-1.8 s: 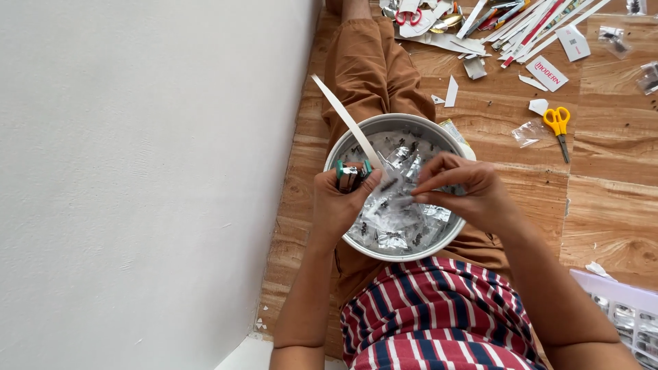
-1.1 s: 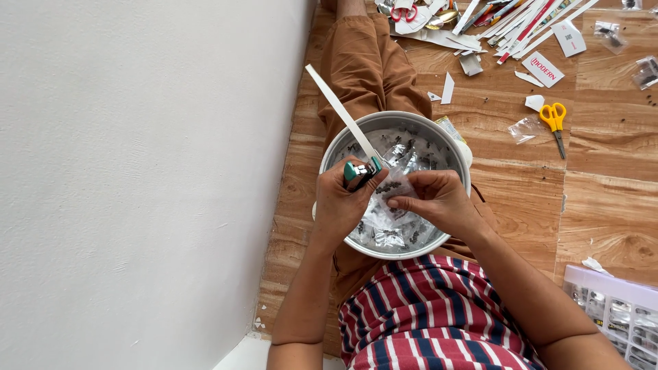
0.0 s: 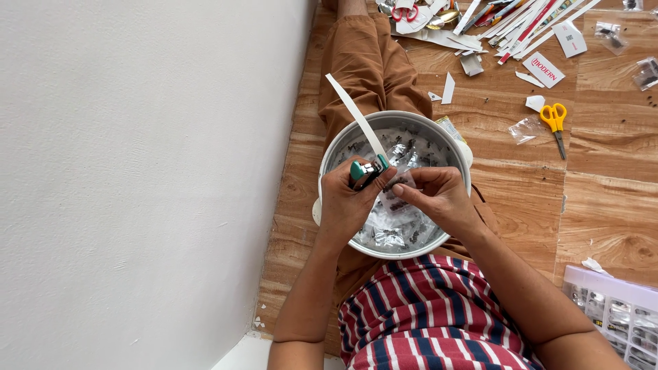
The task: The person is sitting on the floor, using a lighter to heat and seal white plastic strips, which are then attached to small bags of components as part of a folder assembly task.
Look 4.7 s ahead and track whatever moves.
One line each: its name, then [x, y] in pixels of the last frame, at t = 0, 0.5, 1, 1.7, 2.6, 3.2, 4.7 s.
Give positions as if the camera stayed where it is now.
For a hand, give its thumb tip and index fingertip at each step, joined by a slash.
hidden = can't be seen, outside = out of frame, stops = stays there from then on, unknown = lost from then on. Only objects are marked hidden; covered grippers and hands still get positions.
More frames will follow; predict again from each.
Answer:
green and metal stapler: [367, 172] [367, 170] [367, 165] [384, 182] [278, 179] [379, 182] [291, 175]
long white strip: [359, 116] [357, 113] [379, 114] [360, 98] [382, 101] [370, 107] [309, 108]
small clear bag of dark pieces: [397, 189] [397, 189] [401, 180] [408, 177] [408, 177] [406, 175] [333, 194]
left hand: [393, 171]/[380, 184] [392, 170]/[380, 180] [381, 178]/[374, 141] [392, 192]/[392, 170] [293, 187]/[277, 171] [390, 194]/[389, 167] [321, 170]/[317, 170]
right hand: [394, 191]/[395, 188] [395, 189]/[394, 186] [402, 180]/[401, 175] [404, 187]/[403, 183] [403, 179]/[402, 175] [402, 186]/[401, 182] [394, 164]/[391, 164]

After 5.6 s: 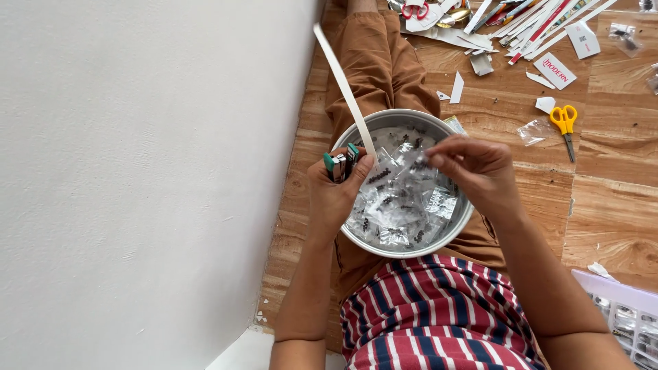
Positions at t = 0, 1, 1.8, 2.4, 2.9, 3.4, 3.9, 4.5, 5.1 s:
green and metal stapler: [341, 163] [358, 171] [361, 172] [378, 182] [384, 180] [295, 211] [345, 177] [381, 184] [377, 180]
long white strip: [349, 96] [357, 98] [363, 102] [376, 90] [356, 103] [394, 102] [382, 100] [361, 107] [358, 104]
small clear bag of dark pieces: [416, 161] [393, 186] [398, 184] [405, 175] [409, 176] [413, 174] [401, 179] [410, 180] [409, 178]
left hand: [374, 158]/[369, 157] [385, 160]/[380, 170] [388, 167]/[386, 172] [390, 195]/[387, 155] [393, 187]/[394, 169] [285, 214]/[285, 214] [360, 190]/[353, 157] [396, 197]/[392, 171] [395, 192]/[390, 172]
right hand: [434, 159]/[430, 155] [394, 191]/[392, 177] [395, 183]/[394, 179] [404, 181]/[402, 173] [399, 183]/[400, 181] [410, 176]/[409, 173] [400, 183]/[401, 177] [403, 188]/[404, 184] [398, 196]/[410, 138]

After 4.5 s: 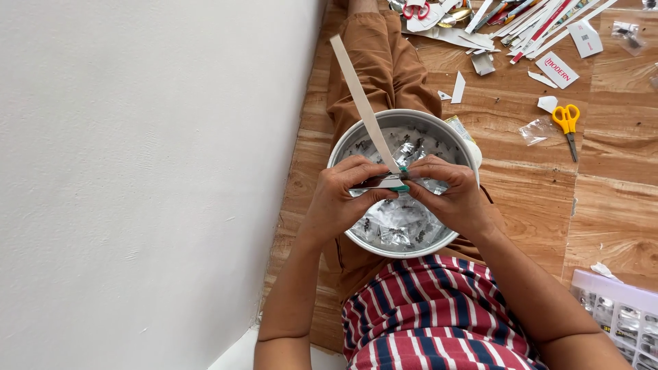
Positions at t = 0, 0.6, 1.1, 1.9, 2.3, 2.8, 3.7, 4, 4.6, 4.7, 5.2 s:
green and metal stapler: [382, 182] [378, 178] [368, 170] [347, 186] [376, 191] [362, 177] [372, 179] [372, 181] [388, 187] [389, 186] [365, 180]
long white strip: [363, 104] [360, 101] [398, 110] [375, 110] [426, 122] [368, 129] [358, 114] [357, 116] [372, 111] [377, 110] [389, 109]
small clear bag of dark pieces: hidden hidden hidden hidden [421, 180] [402, 195] [398, 193] [397, 195] [417, 183] stops
left hand: [397, 195]/[394, 169] [396, 189]/[391, 170] [358, 153]/[369, 177] [390, 191]/[380, 182] [403, 196]/[400, 191] [395, 176]/[389, 182] [394, 182]/[381, 196] [393, 185]/[384, 194] [398, 201]/[397, 170] [397, 200]/[400, 172] [335, 223]/[335, 217]
right hand: [404, 186]/[406, 182] [400, 194]/[412, 136] [418, 167]/[423, 152] [443, 194]/[441, 188] [430, 174]/[421, 172] [413, 198]/[414, 191] [398, 208]/[399, 197] [396, 200]/[396, 198] [409, 191]/[408, 185] stops

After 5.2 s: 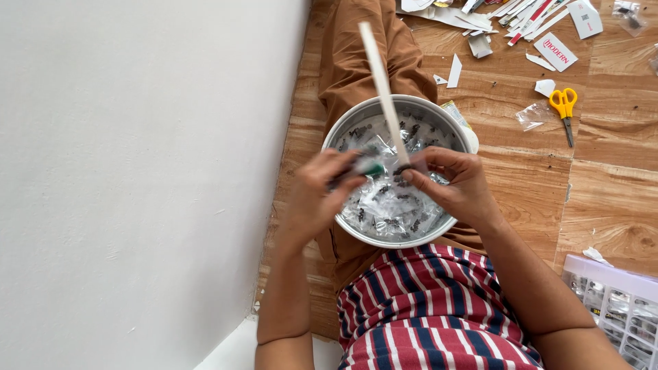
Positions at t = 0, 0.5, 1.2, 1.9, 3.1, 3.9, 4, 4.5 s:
green and metal stapler: [360, 168] [362, 167] [367, 164] [380, 162] [390, 171] [329, 153] [319, 160] [368, 172]
long white strip: [383, 92] [394, 90] [384, 94] [385, 90] [378, 88] [331, 93] [322, 85] [419, 102]
small clear bag of dark pieces: [409, 172] [413, 171] [407, 174] [413, 175] [416, 168] [360, 174] [359, 182] hidden
small clear bag of dark pieces: hidden hidden hidden hidden hidden [441, 192] [437, 183] [415, 180]
left hand: [330, 212]/[330, 207] [286, 220]/[291, 220] [401, 166]/[394, 163] [410, 160]/[401, 166] [403, 183]/[403, 161] [360, 161]/[346, 146] [358, 166]/[344, 155] [399, 181]/[392, 172]
right hand: [403, 183]/[404, 178] [406, 174]/[410, 172] [401, 179]/[405, 181] [406, 181]/[413, 186] [407, 181]/[408, 162] [444, 199]/[444, 187] [450, 185]/[448, 182] [433, 182]/[422, 175]

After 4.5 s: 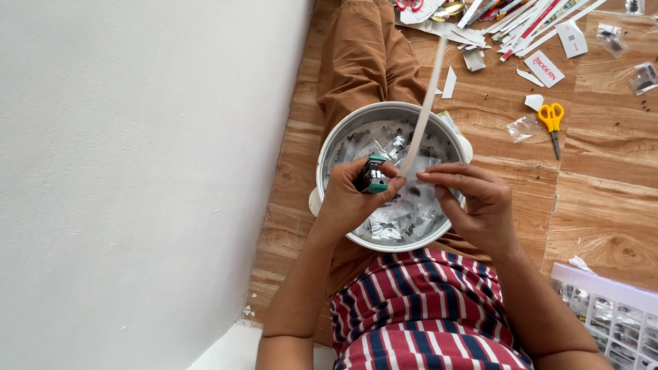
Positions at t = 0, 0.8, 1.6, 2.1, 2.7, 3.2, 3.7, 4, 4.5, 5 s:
green and metal stapler: [373, 175] [371, 176] [351, 171] [292, 200] [367, 163] [382, 176] [387, 173] [379, 162] [321, 173] [352, 208]
long white strip: [427, 108] [363, 121] [374, 112] [390, 101] [381, 91] [389, 96] [373, 105] [378, 84] [336, 100] [405, 160]
small clear bag of dark pieces: [418, 185] [414, 196] [403, 190] [412, 181] [399, 183] [413, 173] [416, 174] [416, 168] hidden hidden
left hand: [403, 185]/[397, 176] [404, 180]/[391, 182] [381, 189]/[364, 153] [287, 206]/[280, 205] [401, 169]/[392, 166] [400, 191]/[400, 149] [404, 187]/[400, 168] [402, 178]/[391, 139] [362, 175]/[353, 174] [380, 211]/[377, 207]
right hand: [436, 187]/[425, 180] [415, 183]/[415, 175] [403, 189]/[402, 182] [408, 176]/[408, 171] [396, 184]/[395, 180] [408, 179]/[406, 170] [403, 186]/[407, 162] [410, 167]/[416, 143] [419, 186]/[418, 184] [419, 176]/[417, 167]

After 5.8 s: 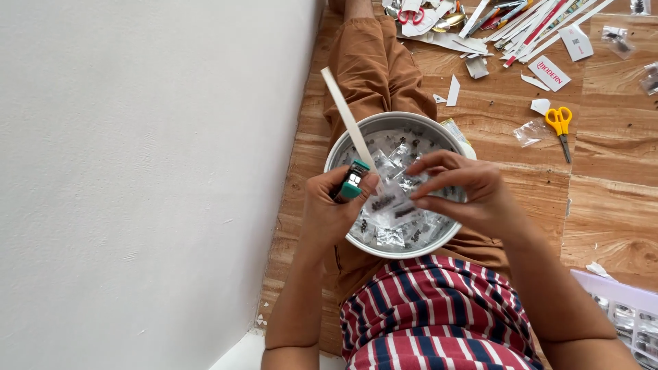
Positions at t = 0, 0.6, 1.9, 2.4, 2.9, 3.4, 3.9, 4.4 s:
green and metal stapler: [351, 181] [359, 182] [358, 181] [364, 193] [366, 187] [358, 179] [350, 172] [359, 176]
long white strip: [347, 118] [329, 132] [345, 117] [355, 132] [355, 137] [370, 113] [366, 118] [366, 118]
small clear bag of dark pieces: [402, 207] [392, 193] [388, 194] [398, 189] [399, 182] [395, 181] [393, 190] [392, 191]
left hand: [378, 178]/[374, 186] [387, 181]/[376, 193] [388, 181]/[367, 196] [379, 207]/[374, 171] [381, 198]/[376, 176] [302, 240]/[301, 241] [390, 183]/[377, 172] [390, 179]/[380, 179]
right hand: [413, 202]/[412, 195] [385, 208]/[386, 168] [384, 196]/[384, 188] [390, 196]/[393, 187] [388, 193]/[390, 186] [390, 186]/[393, 183] [388, 194]/[389, 188] [388, 194]/[387, 188]

